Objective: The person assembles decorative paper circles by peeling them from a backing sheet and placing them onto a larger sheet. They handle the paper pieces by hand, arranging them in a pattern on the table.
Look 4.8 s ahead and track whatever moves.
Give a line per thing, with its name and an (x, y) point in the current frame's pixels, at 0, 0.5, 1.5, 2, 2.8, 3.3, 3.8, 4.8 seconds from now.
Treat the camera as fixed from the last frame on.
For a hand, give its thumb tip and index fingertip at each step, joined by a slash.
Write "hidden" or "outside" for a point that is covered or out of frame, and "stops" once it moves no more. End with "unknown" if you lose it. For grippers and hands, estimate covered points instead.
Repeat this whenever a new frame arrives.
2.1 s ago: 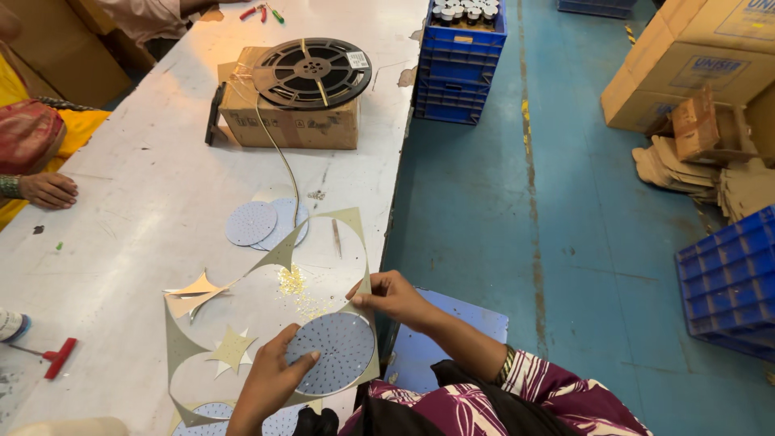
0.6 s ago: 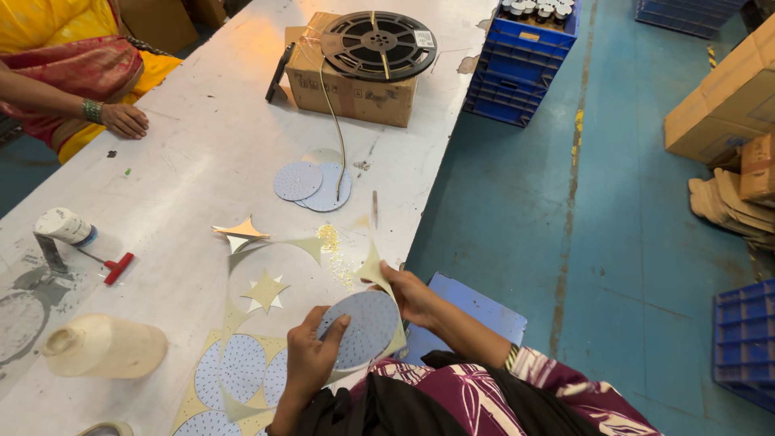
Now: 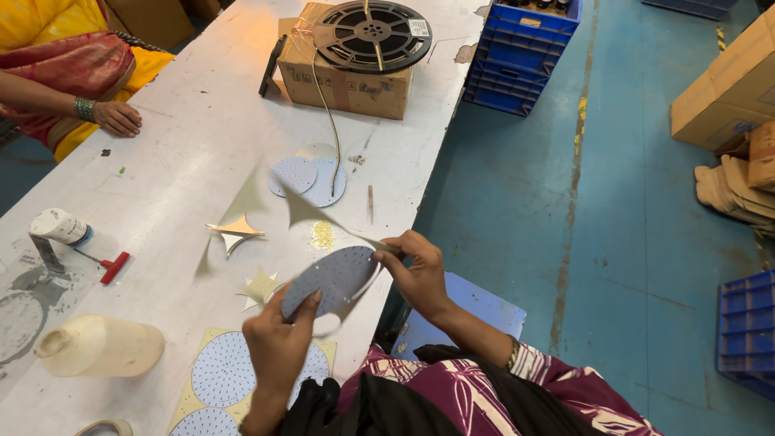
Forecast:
blue perforated disc: (329, 282) (340, 276) (291, 265) (248, 246) (305, 188) stops
beige backing frame with circular cutouts: (294, 236) (306, 210) (305, 230) (421, 159) (311, 251) (251, 398) (249, 425) (237, 417)
left hand: (317, 298)/(304, 281) (319, 300)/(312, 289) (267, 293)/(267, 286) (238, 252)/(233, 248) (123, 278)/(198, 250) outside outside outside
right hand: (378, 256)/(380, 249) (375, 239)/(372, 232) (389, 212)/(380, 206) (518, 219)/(512, 225) (420, 254)/(415, 250) (338, 315)/(335, 313) (340, 348)/(339, 329) (314, 327)/(298, 335)

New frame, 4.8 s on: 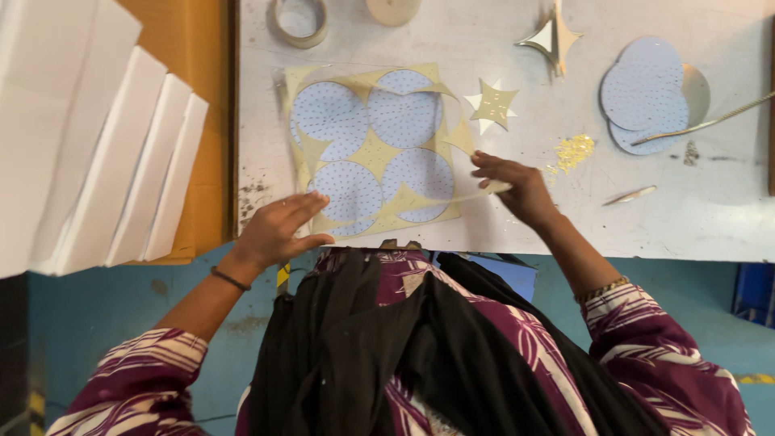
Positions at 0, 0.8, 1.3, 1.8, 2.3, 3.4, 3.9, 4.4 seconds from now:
beige backing frame with circular cutouts: (390, 151) (382, 140) (380, 139) (377, 164) (375, 182) (386, 167) (387, 175) (381, 161)
left hand: (330, 242)/(327, 204) (310, 165)/(299, 157) (357, 121)/(339, 101) (420, 101)/(416, 96) (427, 178)/(432, 163) (342, 181)/(334, 189) (406, 203)/(370, 160) (390, 193)/(371, 152)
right hand: (490, 188)/(477, 175) (466, 163)/(469, 147) (446, 185)/(454, 160) (447, 183)/(445, 183) (444, 173)/(444, 181) (429, 156)/(437, 157) (410, 189)/(401, 161) (384, 185)/(395, 148)

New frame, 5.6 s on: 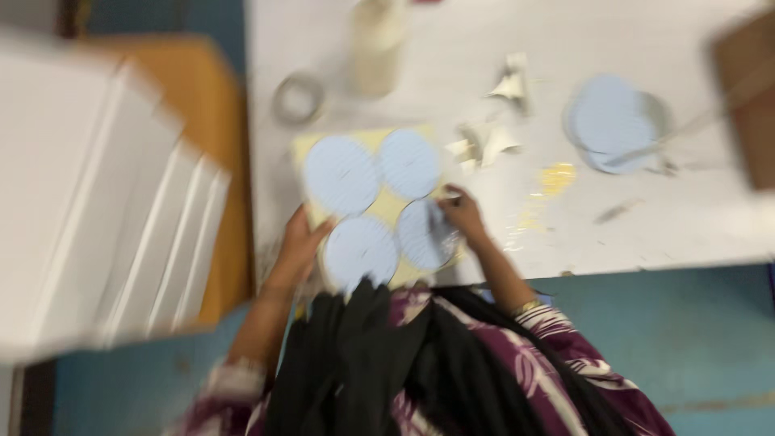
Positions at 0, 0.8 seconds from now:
yellow sheet with four blue circles: (381, 206) outside
left hand: (330, 220)/(326, 201) (407, 296)/(402, 249)
right hand: (442, 199)/(453, 182) outside

